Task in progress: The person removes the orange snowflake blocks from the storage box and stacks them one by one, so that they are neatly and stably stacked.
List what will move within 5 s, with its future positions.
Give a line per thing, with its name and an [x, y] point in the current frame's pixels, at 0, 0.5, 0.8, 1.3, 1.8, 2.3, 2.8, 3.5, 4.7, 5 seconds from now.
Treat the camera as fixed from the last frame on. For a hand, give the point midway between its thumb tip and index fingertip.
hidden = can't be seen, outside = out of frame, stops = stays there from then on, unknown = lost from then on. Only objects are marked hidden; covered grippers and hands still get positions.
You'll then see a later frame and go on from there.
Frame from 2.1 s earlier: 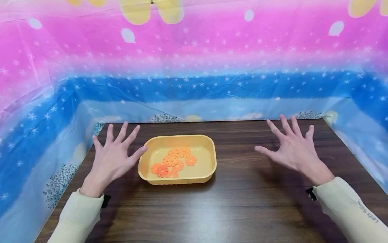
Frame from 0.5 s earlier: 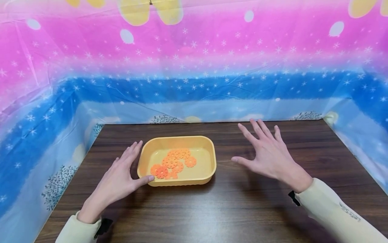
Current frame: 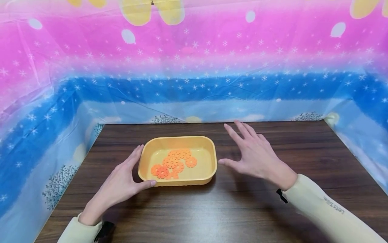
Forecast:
right hand: [218, 143] [202, 145] [193, 147] [182, 153] [178, 158] [177, 160] [174, 160] stops

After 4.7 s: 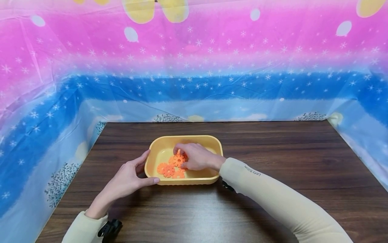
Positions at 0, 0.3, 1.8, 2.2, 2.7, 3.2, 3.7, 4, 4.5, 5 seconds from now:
orange snowflake block: [179, 160] [180, 160] [182, 159] [188, 155] [200, 147] [225, 140] [245, 145] [250, 147] [254, 149] [256, 150]
right hand: [175, 159] [176, 159] [178, 158] [184, 154] [195, 146] [219, 141] [238, 144] [243, 147] [247, 148] [249, 149]

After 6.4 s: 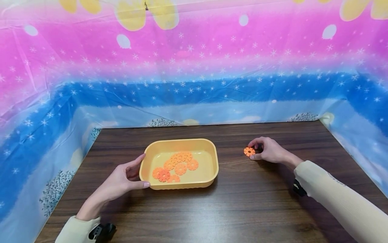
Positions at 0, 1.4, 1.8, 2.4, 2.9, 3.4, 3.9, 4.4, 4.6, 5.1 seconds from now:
right hand: [243, 151] [212, 148] [190, 155] [179, 164] [177, 167] stops

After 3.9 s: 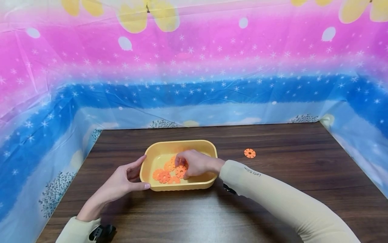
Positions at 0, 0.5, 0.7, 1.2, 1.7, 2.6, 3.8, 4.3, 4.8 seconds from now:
orange snowflake block: [181, 171] [182, 171] [182, 171] [182, 171] [183, 171] [183, 172] [201, 157] [223, 147] [245, 147]
right hand: [178, 170] [179, 171] [179, 172] [178, 170] [178, 170] [179, 170] [195, 155] [217, 146] [239, 147]

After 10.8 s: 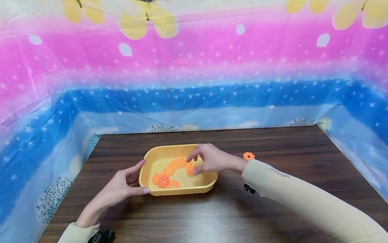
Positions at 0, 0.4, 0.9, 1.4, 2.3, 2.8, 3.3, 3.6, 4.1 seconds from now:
orange snowflake block: [174, 184] [174, 184] [174, 184] [176, 183] [178, 179] [179, 180] [181, 175] [185, 168] [197, 159]
right hand: [186, 166] [177, 175] [171, 180] [174, 180] [176, 177] [176, 179] [177, 174] [181, 167] [193, 158]

